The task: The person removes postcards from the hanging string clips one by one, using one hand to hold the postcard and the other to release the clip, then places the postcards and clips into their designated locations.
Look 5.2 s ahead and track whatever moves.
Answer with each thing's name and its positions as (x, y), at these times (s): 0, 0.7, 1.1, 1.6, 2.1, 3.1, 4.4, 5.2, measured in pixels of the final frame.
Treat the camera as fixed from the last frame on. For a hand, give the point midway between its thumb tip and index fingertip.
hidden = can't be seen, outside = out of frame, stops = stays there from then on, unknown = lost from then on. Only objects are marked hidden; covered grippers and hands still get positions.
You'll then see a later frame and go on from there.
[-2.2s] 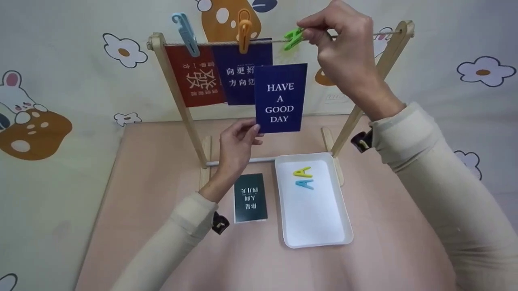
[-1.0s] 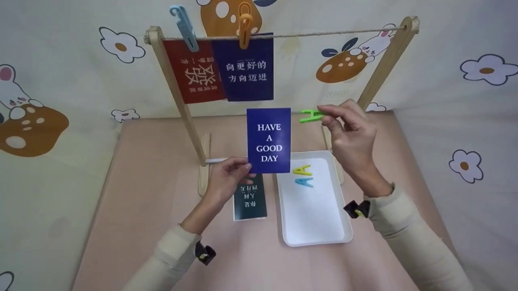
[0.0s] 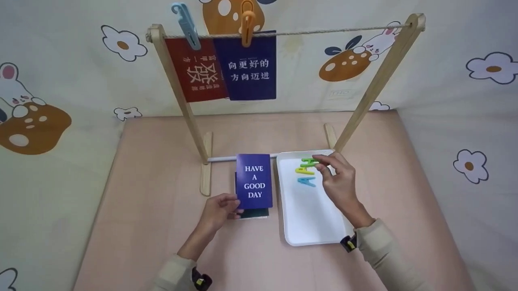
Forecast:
blue HAVE A GOOD DAY postcard: (254, 181) (249, 198) stops
green clothespin: (308, 162) (307, 187) (305, 190) stops
left hand: (235, 203) (233, 219) (232, 218) (232, 218) (231, 217) (232, 198) (229, 141) (220, 101)
right hand: (310, 163) (306, 188) (306, 191) (311, 194) (310, 195) (316, 178) (311, 103) (289, 43)

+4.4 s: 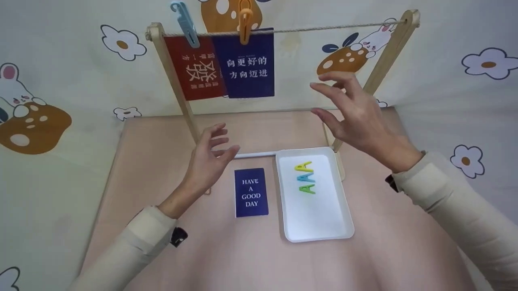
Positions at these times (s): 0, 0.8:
left hand: (228, 138) (219, 99)
right hand: (309, 99) (286, 40)

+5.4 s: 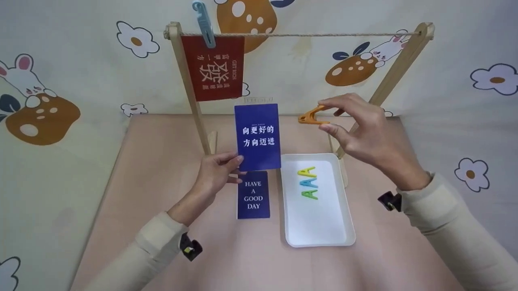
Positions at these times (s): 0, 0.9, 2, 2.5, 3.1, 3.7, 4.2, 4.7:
blue postcard with Chinese text: (257, 137) (259, 168) (254, 194) stops
orange clothespin: (312, 116) (310, 157) (310, 201) (311, 204) (309, 206) stops
left hand: (238, 158) (241, 186) (239, 207) (239, 213) (236, 215) (235, 215) (229, 208) (230, 186)
right hand: (316, 118) (313, 162) (312, 208) (315, 210) (314, 211) (313, 211) (311, 203) (309, 181)

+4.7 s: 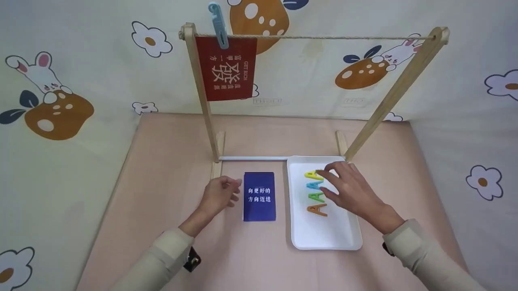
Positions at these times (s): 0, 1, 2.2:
left hand: (237, 186) (229, 141) (226, 104)
right hand: (316, 184) (298, 116) (227, 32)

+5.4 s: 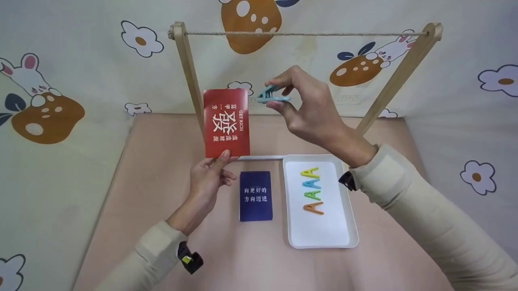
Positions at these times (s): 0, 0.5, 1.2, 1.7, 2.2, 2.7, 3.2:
red postcard: (227, 123) (228, 137) (241, 168) (249, 183) (252, 197) stops
large light blue clothespin: (272, 95) (280, 123) (300, 171) (313, 200) (315, 216) (313, 223) (315, 223)
left hand: (226, 154) (227, 168) (239, 194) (245, 209) (250, 220) (248, 227) (250, 225)
right hand: (265, 94) (274, 122) (294, 172) (309, 203) (312, 219) (315, 227) (317, 227)

